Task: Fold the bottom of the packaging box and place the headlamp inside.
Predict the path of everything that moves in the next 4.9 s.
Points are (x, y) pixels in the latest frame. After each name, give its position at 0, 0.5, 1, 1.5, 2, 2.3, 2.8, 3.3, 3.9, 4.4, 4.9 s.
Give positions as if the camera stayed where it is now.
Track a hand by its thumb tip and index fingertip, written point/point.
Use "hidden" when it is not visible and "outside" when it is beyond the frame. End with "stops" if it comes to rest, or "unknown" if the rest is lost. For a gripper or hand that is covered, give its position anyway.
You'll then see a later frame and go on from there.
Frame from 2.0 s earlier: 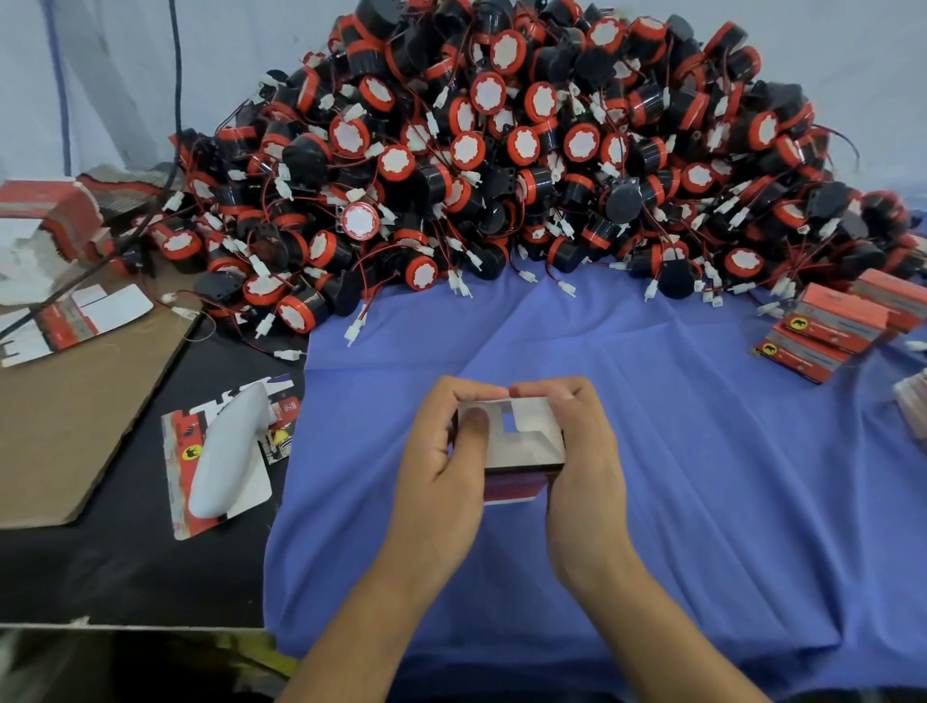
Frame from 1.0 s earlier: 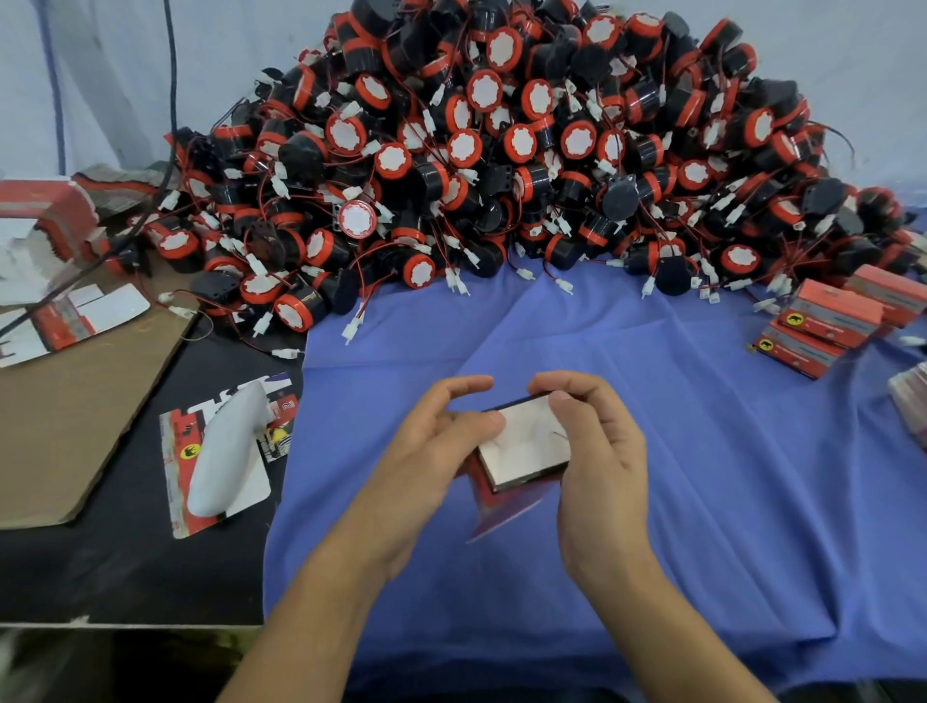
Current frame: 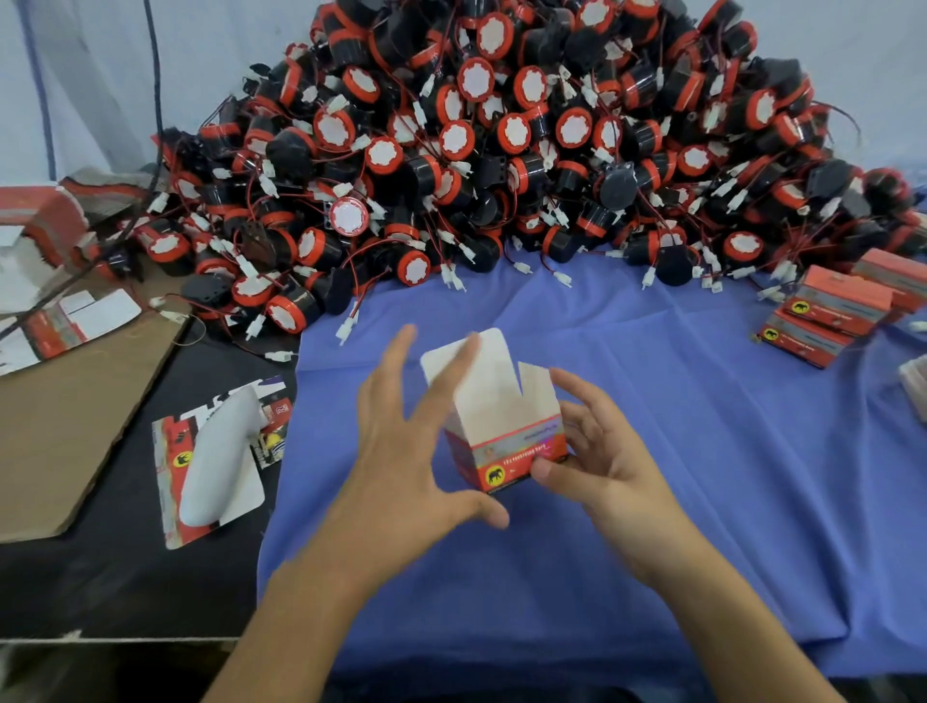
red packaging box: (501, 428) (501, 448) (501, 448) (501, 448) (501, 448) (501, 448) (501, 448) (501, 448) (497, 444) (504, 441) (507, 449)
red and black wired headlamp: (411, 267) (411, 267) (411, 267) (407, 264) (478, 265) (553, 278) (519, 383) (514, 411) (513, 442) (511, 441) (509, 450)
left hand: (513, 520)/(474, 342) (401, 468)/(430, 372) (419, 311)/(402, 274) (415, 281)/(396, 260) (468, 276)/(477, 263) (406, 255)/(407, 193) (372, 360)/(381, 347) (488, 416)/(481, 396) (486, 439)/(509, 428) (505, 430)/(499, 427) (488, 434)/(527, 432)
right hand: (532, 465)/(541, 376) (600, 449)/(563, 391) (448, 306)/(431, 272) (429, 285)/(415, 259) (476, 299)/(490, 244) (550, 318)/(566, 259) (522, 416)/(528, 355) (509, 443)/(509, 384) (499, 491)/(500, 406) (541, 474)/(556, 481) (544, 417)/(520, 427)

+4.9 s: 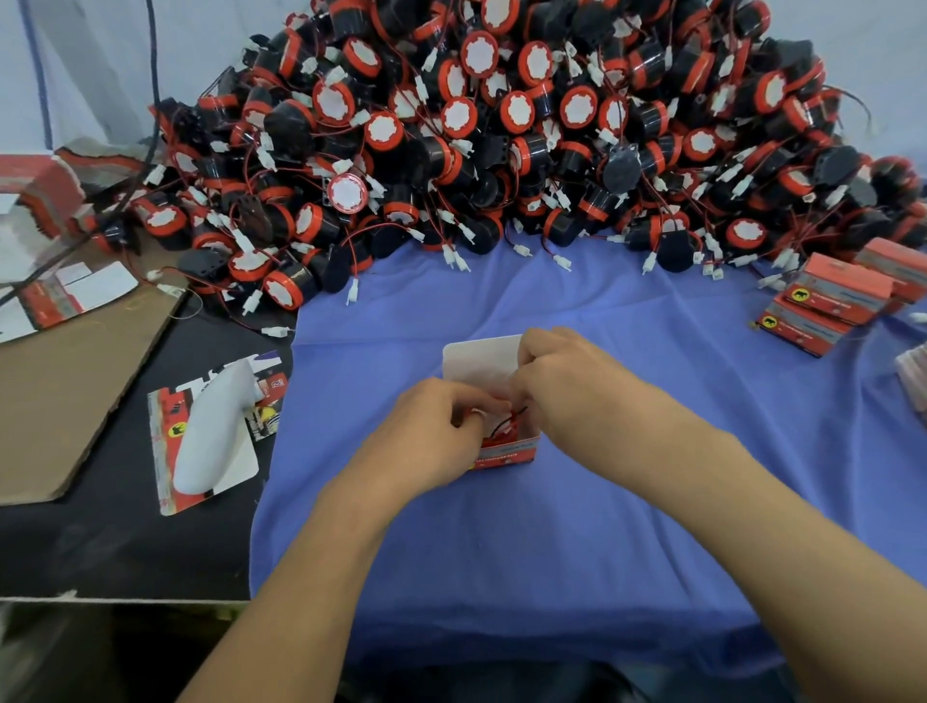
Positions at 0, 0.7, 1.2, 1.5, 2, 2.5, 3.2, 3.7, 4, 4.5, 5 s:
left hand: (481, 412)/(520, 411) (501, 435)/(515, 413) (504, 439)/(514, 409) (501, 432)/(501, 402) (499, 424)/(501, 404) (488, 413)/(507, 402) (466, 405)/(473, 365) (477, 412)/(480, 376) (470, 417)/(484, 413) (485, 437)/(485, 419) (485, 451)/(496, 410)
right hand: (537, 396)/(513, 406) (561, 412)/(511, 429) (528, 396)/(530, 379) (527, 390)/(517, 400) (528, 397)/(519, 390) (534, 400)/(531, 396) (549, 409)/(538, 376) (535, 415)/(522, 394) (536, 419)/(519, 393) (542, 435)/(522, 399) (526, 456)/(517, 411)

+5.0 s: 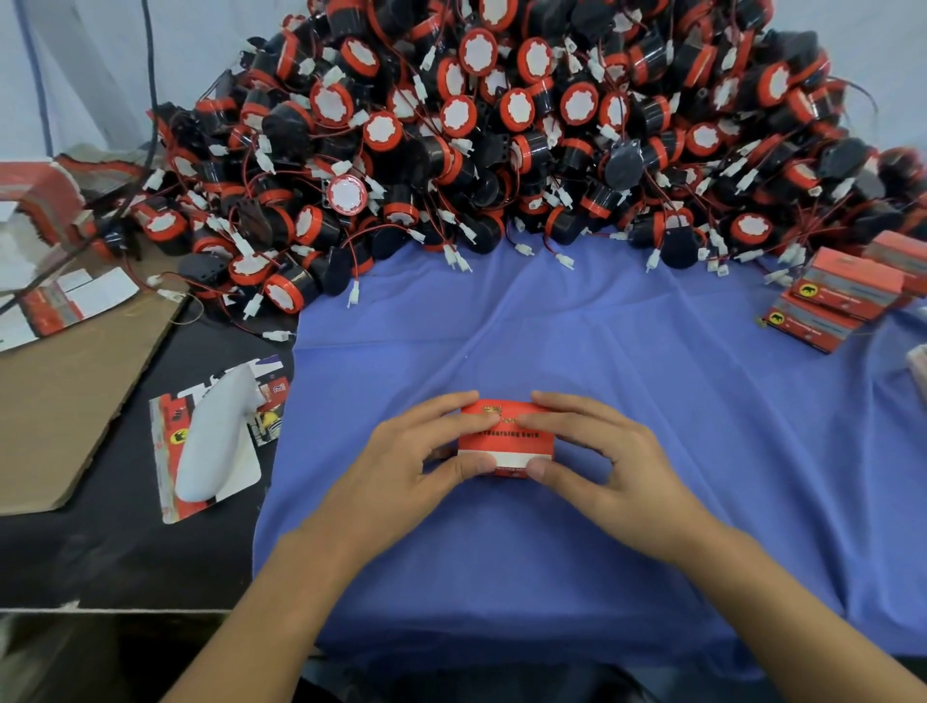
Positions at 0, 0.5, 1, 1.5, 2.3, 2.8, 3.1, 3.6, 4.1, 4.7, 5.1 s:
red packaging box: (505, 438) (513, 437) (510, 437) (513, 435) (508, 430) (510, 431) (512, 435) (509, 439) (520, 448) (527, 439) (677, 376)
left hand: (490, 455)/(500, 413) (492, 439)/(496, 415) (483, 467)/(493, 419) (439, 495)/(481, 435) (477, 511)/(525, 440) (504, 490)/(528, 420) (494, 451)/(494, 406) (498, 456)/(501, 426) (526, 467)/(516, 406) (530, 449)/(494, 383) (683, 388)/(646, 323)
right hand: (532, 459)/(521, 413) (544, 440)/(527, 410) (544, 461)/(529, 430) (533, 463)/(545, 409) (537, 468)/(533, 443) (537, 466)/(536, 421) (538, 459)/(553, 398) (534, 463)/(546, 403) (560, 439)/(554, 399) (555, 458)/(566, 392) (754, 358)/(747, 353)

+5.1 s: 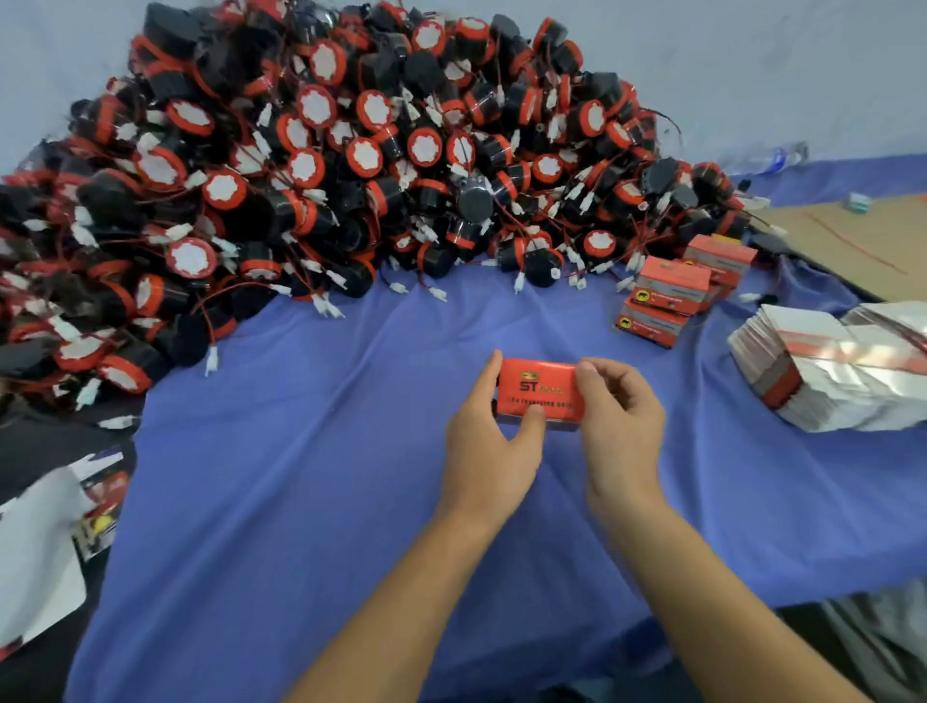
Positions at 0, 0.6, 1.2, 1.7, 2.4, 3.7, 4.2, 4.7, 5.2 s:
red packaging box: (540, 393) (641, 332) (657, 306) (658, 318) stops
red packaging box: (840, 348) (840, 348) (840, 348) (842, 339) (749, 313) (349, 436) (337, 464) (341, 469) (338, 479)
left hand: (534, 408)/(496, 351) (639, 326)/(624, 309) (707, 308)/(710, 281) (801, 362)/(791, 368) (683, 318)/(694, 309) (324, 422)/(349, 409) (305, 429)/(320, 388) (323, 441)/(292, 391) (287, 417)/(309, 402)
right hand: (588, 370)/(580, 367) (681, 324)/(669, 318) (744, 322)/(747, 290) (812, 376)/(795, 377) (763, 349)/(800, 305) (378, 492)/(387, 390) (373, 443)/(366, 392) (370, 433)/(375, 375) (382, 413)/(369, 411)

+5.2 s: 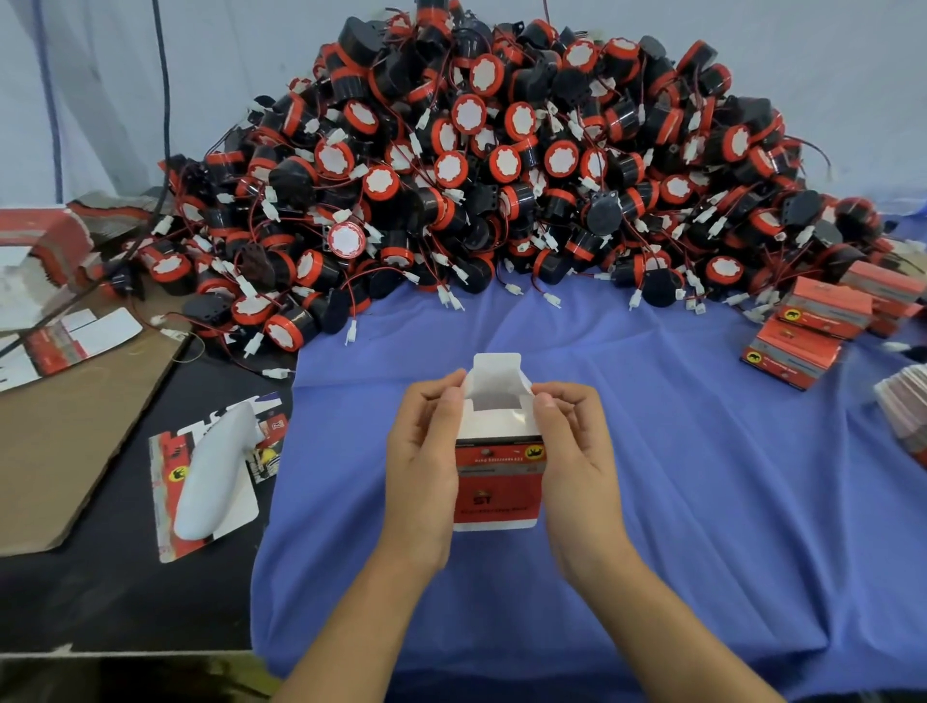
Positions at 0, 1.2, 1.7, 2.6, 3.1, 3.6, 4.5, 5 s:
red packaging box: (497, 452) (500, 460) (499, 486) (533, 451) (468, 408) (489, 436) stops
left hand: (455, 389)/(471, 380) (481, 441)/(498, 397) (493, 419)/(516, 401) (455, 424)/(454, 379) (482, 480)/(433, 379) (482, 455)/(436, 375) (319, 324)/(290, 309) (322, 325)/(289, 303)
right hand: (541, 400)/(527, 396) (510, 431)/(510, 400) (530, 412)/(514, 420) (607, 391)/(568, 409) (501, 454)/(512, 394) (504, 442)/(542, 371) (319, 335)/(332, 322) (327, 344)/(314, 348)

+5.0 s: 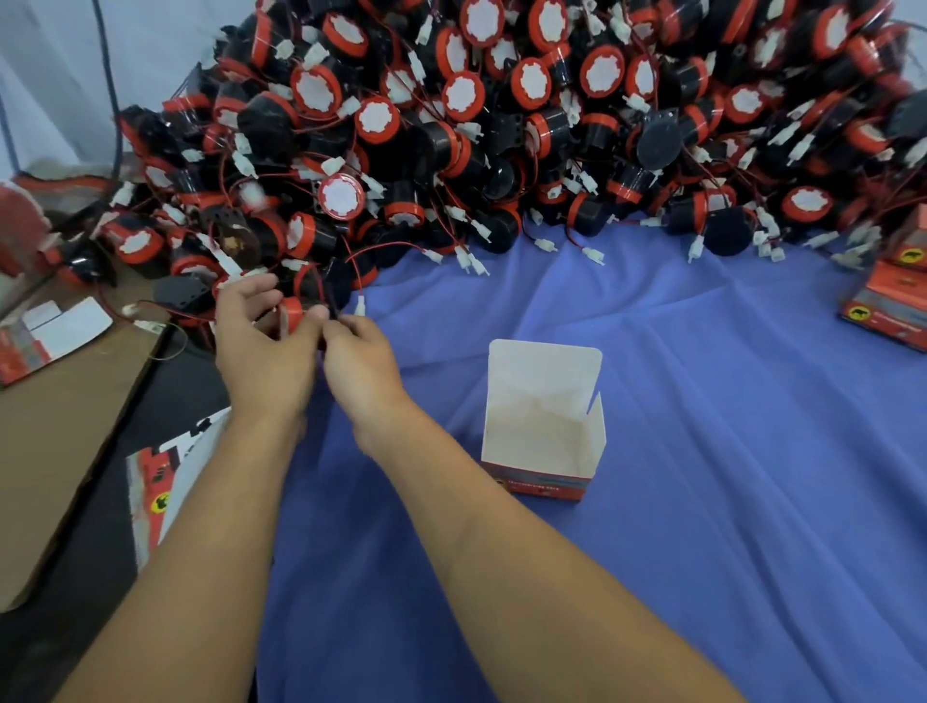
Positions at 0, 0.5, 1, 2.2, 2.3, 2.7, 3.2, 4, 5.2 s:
red and black wired headlamp: (297, 316) (440, 338) (557, 422) (567, 466) (573, 468) (541, 464) (534, 470) (564, 466) (582, 487)
left hand: (319, 307)/(275, 281) (487, 358)/(383, 247) (578, 451)/(560, 378) (552, 449)/(543, 445) (557, 454)/(552, 454) (523, 494)/(559, 430) (536, 502)/(565, 468) (536, 457)/(541, 422) (572, 400)/(587, 374)
right hand: (328, 330)/(313, 336) (561, 292)/(545, 274) (612, 381)/(613, 389) (580, 410)/(573, 420) (567, 407)/(579, 436) (551, 378)/(551, 379) (558, 394)/(555, 405) (584, 431)/(563, 436) (538, 460)/(539, 437)

